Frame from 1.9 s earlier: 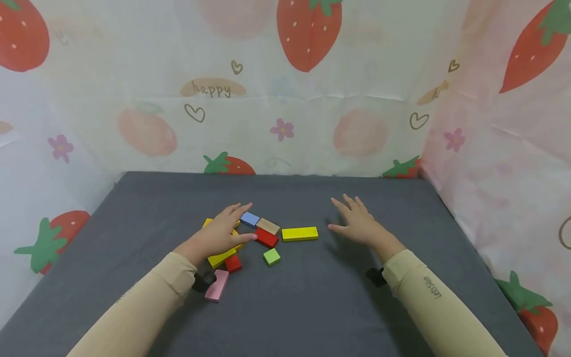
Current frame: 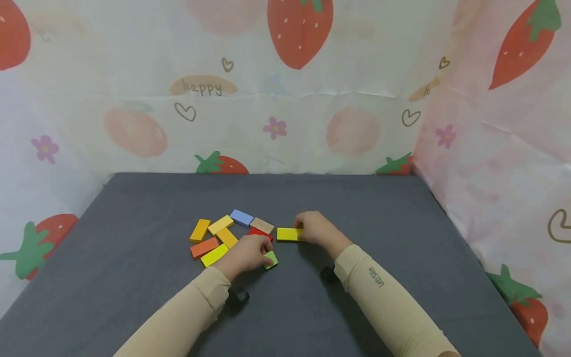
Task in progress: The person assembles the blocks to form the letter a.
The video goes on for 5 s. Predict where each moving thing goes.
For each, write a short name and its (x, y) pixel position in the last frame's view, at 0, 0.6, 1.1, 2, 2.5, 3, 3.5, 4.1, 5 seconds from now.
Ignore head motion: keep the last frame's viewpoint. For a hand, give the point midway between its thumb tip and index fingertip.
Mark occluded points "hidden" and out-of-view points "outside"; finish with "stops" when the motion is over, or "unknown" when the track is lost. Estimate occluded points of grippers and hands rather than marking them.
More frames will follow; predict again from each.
long yellow block: (293, 234) (295, 239) (315, 231) (340, 228) (342, 234) (343, 240) (342, 246) stops
small green block: (271, 260) (276, 259) (301, 255) (343, 264) (346, 268) (349, 269) stops
left hand: (271, 252) (274, 250) (295, 247) (332, 257) (333, 261) stops
right hand: (292, 230) (293, 235) (312, 229) (335, 225) (336, 232) (338, 238) (338, 244) (341, 250) (343, 252)

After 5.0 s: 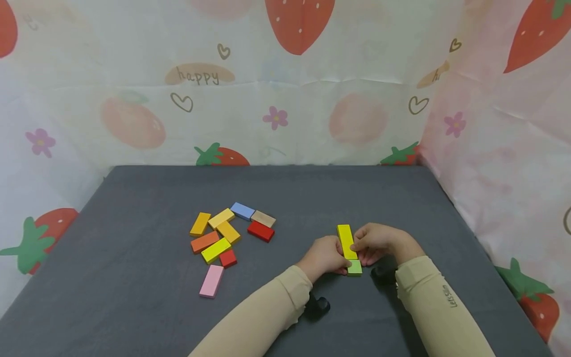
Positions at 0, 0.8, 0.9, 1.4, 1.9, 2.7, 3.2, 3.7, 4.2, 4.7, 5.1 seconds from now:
left hand: (340, 256) (338, 252) (337, 252) (338, 250) (338, 250) (338, 251) (306, 227) (265, 208) (259, 212) stops
right hand: (346, 246) (352, 257) (350, 255) (346, 243) stops

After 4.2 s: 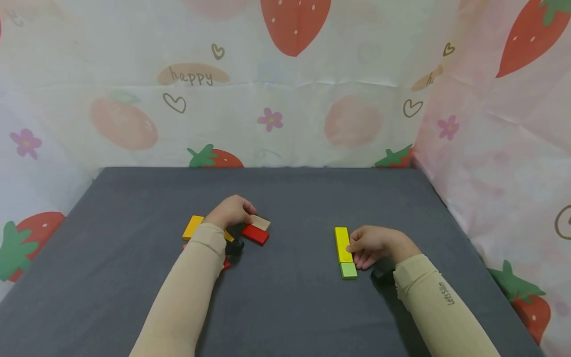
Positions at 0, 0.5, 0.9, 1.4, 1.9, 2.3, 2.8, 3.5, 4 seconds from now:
plain wooden block: (259, 222) (259, 223) (258, 222) (259, 223) (263, 221) (289, 220) (315, 227) (320, 228) (322, 230)
left hand: (254, 215) (256, 216) (254, 218) (256, 219) (259, 218) (282, 217) (307, 221) (311, 222) (313, 225)

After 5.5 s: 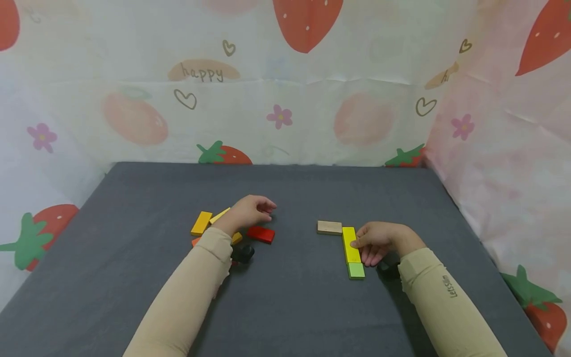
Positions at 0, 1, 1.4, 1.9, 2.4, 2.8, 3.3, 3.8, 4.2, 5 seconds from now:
red rectangular block: (261, 234) (263, 238) (265, 239) (273, 232) (298, 222) (305, 223) (308, 224) (310, 226) (311, 226) (305, 227)
left hand: (271, 211) (264, 230) (264, 235) (274, 229) (295, 215) (300, 216) (306, 220) (312, 223) (312, 224) (277, 203)

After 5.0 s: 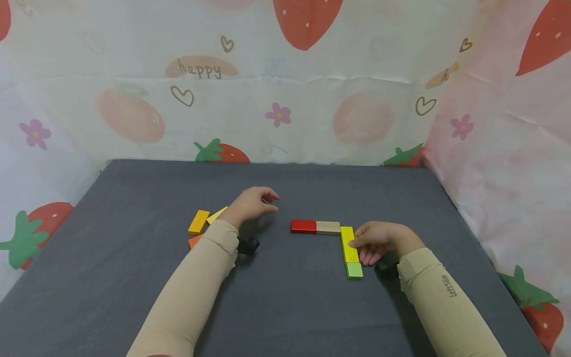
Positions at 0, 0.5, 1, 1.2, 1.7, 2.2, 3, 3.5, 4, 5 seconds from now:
blue block: (241, 209) (241, 209) (245, 210) (245, 210) (244, 213) (247, 208) (295, 220) (337, 255) (358, 278) (360, 293)
left hand: (275, 203) (252, 200) (246, 204) (245, 206) (244, 210) (248, 208) (291, 217) (329, 247) (345, 268) (347, 284)

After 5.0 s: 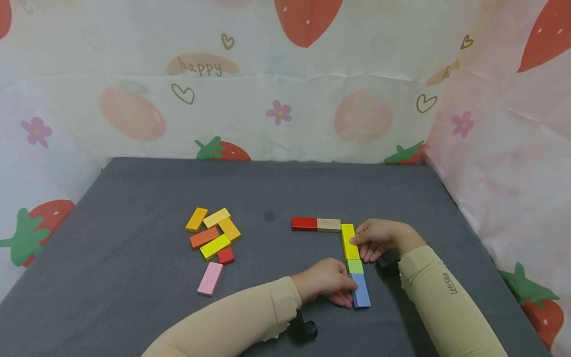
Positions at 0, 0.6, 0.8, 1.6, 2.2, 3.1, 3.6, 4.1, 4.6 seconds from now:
left hand: (348, 281) (348, 288) (347, 288) (345, 284) (301, 242) (217, 210) (221, 215) stops

